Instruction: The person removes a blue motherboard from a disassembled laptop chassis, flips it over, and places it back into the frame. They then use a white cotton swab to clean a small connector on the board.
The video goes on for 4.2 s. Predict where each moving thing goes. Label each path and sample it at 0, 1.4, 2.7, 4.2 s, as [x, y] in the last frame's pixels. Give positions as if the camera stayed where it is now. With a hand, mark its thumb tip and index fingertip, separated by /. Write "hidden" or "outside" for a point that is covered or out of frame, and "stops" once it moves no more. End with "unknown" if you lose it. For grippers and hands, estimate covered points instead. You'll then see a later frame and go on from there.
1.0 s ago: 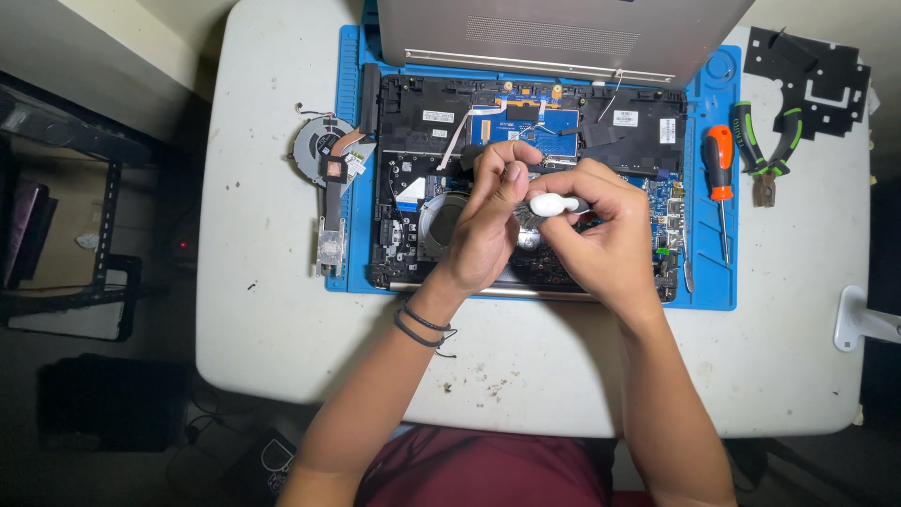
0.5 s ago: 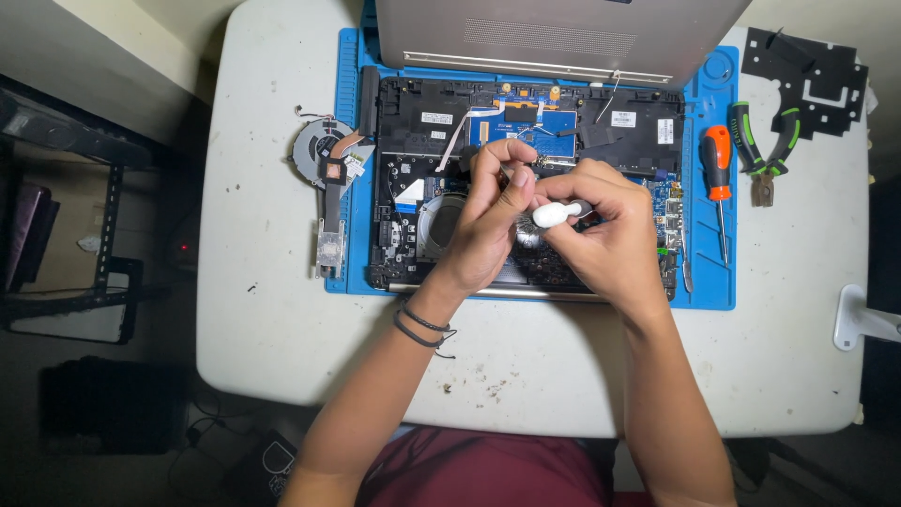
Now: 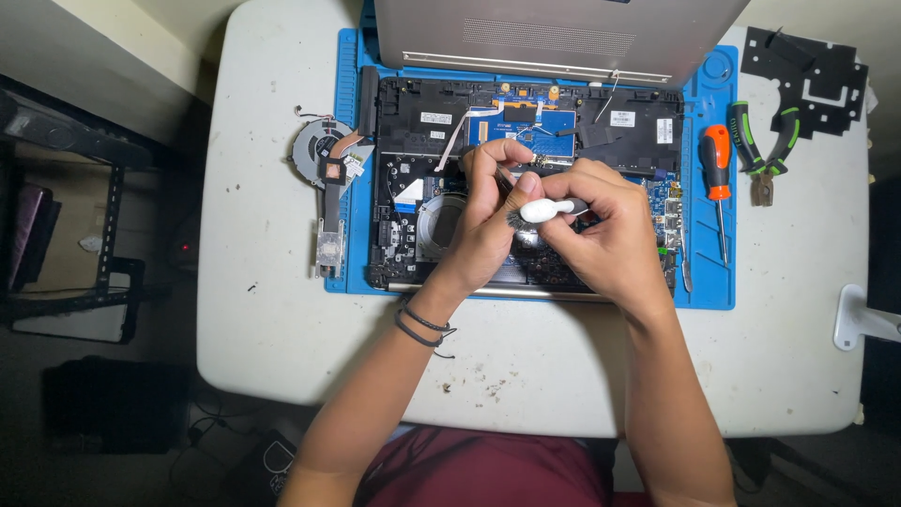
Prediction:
white-handled cleaning tool: [542, 210] [552, 221] [549, 227] [557, 221]
left hand: [530, 177]/[527, 154] [533, 184]/[520, 156] [527, 186]/[515, 159] [522, 185]/[509, 160]

